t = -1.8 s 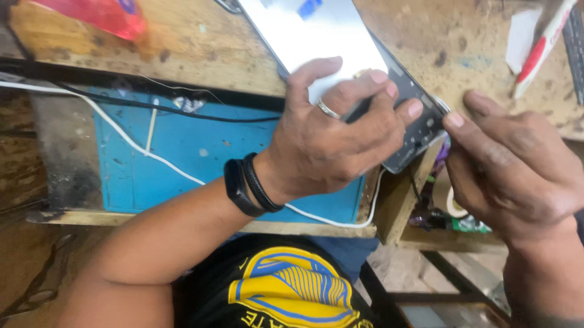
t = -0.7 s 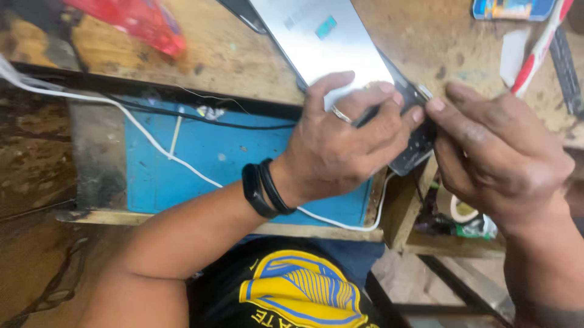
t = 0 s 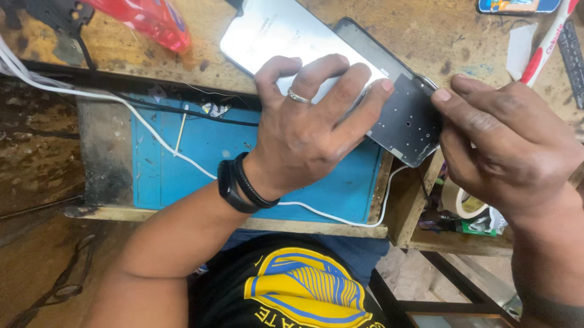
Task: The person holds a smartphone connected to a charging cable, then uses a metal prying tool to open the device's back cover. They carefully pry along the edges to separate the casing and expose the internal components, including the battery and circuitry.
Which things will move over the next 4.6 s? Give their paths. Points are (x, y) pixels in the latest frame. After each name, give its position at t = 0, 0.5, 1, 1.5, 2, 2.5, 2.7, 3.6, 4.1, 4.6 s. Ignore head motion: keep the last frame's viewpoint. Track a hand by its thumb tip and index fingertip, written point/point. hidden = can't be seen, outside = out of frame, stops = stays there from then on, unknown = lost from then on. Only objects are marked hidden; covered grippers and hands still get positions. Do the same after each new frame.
silver phone display panel: (301, 56) (297, 52) (296, 49) (301, 48) (310, 52) (304, 47) (303, 45) (309, 45) stops
black phone frame: (385, 94) (385, 92) (383, 90) (385, 91) (391, 92) (389, 88) (386, 83) (394, 87) (396, 93) (401, 92)
metal tweezers: (429, 85) (431, 82) (423, 73) (413, 63) (413, 63) (393, 42) (379, 28) (458, 94) (503, 112) (493, 116)
left hand: (360, 110)/(378, 88) (361, 108)/(375, 100) (364, 108)/(371, 104) (364, 105)/(375, 103) (366, 106)/(378, 103) (365, 107)/(381, 100) (370, 111)/(385, 106) (365, 108)/(379, 100) (375, 107)/(390, 97) (362, 102)/(411, 90)
right hand: (453, 107)/(440, 89) (453, 102)/(438, 87) (447, 98)/(434, 82) (439, 87)/(420, 66) (429, 81)/(408, 51) (421, 70)/(402, 43) (414, 68)/(398, 40) (478, 118)/(466, 92) (508, 136)/(517, 119) (506, 134)/(513, 118)

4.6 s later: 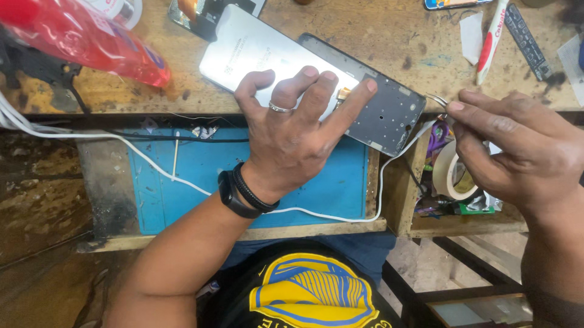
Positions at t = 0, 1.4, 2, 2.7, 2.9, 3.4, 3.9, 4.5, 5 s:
silver phone display panel: (272, 66) (271, 64) (271, 67) (267, 66) (267, 64) (265, 62) (269, 62) (259, 61) (246, 58)
black phone frame: (356, 93) (356, 91) (355, 92) (354, 92) (354, 92) (352, 90) (355, 91) (347, 88) (335, 83)
metal tweezers: (441, 101) (437, 104) (429, 99) (433, 96) (431, 99) (431, 96) (427, 96) (417, 89) (394, 78)
left hand: (325, 107)/(364, 90) (331, 103)/(363, 90) (330, 106)/(363, 87) (325, 107)/(357, 86) (324, 107)/(359, 88) (327, 109)/(358, 91) (328, 107)/(358, 86) (321, 106)/(360, 87) (313, 107)/(349, 83)
right hand: (457, 115)/(456, 101) (453, 118)/(447, 100) (444, 115)/(437, 94) (442, 110)/(438, 92) (447, 117)/(441, 100) (449, 120)/(442, 101) (440, 110)/(430, 94) (438, 105)/(430, 89) (423, 108)/(410, 85)

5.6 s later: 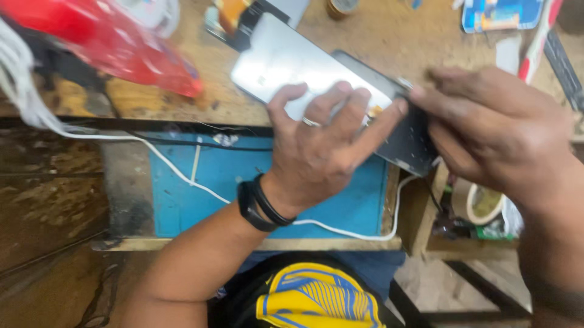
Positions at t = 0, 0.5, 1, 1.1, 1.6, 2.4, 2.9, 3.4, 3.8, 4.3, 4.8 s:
silver phone display panel: (306, 77) (308, 80) (314, 81) (315, 84) (314, 82) (314, 82) (314, 81) (314, 85) (314, 86) (309, 98) (311, 100)
black phone frame: (387, 110) (392, 117) (395, 119) (395, 121) (395, 120) (395, 120) (395, 120) (389, 122) (388, 126) (377, 132) (383, 135)
metal tweezers: (405, 85) (460, 119) (483, 134) (482, 136) (474, 132) (480, 135) (478, 135) (475, 137) (473, 141) (491, 220) (503, 219)
red and white toothbrush: (538, 41) (538, 41) (538, 41) (538, 41) (538, 41) (538, 41) (538, 41) (538, 41) (538, 41) (538, 41) (565, 110)
left hand: (360, 125)/(393, 105) (358, 128)/(401, 113) (361, 128)/(404, 118) (363, 129)/(404, 119) (360, 129)/(408, 117) (357, 129)/(405, 119) (358, 127)/(406, 121) (369, 133)/(405, 122) (362, 132)/(402, 122) (349, 142)/(396, 133) (357, 153)/(381, 128)
right hand: (437, 114)/(421, 87) (477, 141)/(465, 118) (500, 154)/(500, 135) (498, 155)/(498, 135) (494, 157)/(489, 135) (496, 154)/(494, 134) (495, 156)/(487, 138) (490, 156)/(485, 139) (488, 161)/(487, 146) (494, 226)/(506, 215) (561, 115)/(559, 113)

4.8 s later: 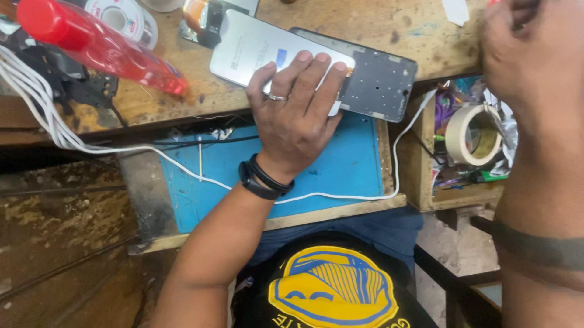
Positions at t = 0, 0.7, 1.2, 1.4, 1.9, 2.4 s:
black phone frame: (349, 75) (337, 70) (340, 68) (343, 73) (344, 74) (348, 75)
red and white toothbrush: (494, 3) (329, 50) (411, 77) (412, 108) (449, 87) (481, 82)
left hand: (334, 101)/(342, 66) (328, 87)/(340, 74) (325, 89)/(336, 76) stops
right hand: (508, 18)/(508, 17) (375, 78)/(351, 57) (397, 112)/(379, 88) (428, 123)/(415, 98) (470, 134)/(462, 110) (500, 119)/(485, 94)

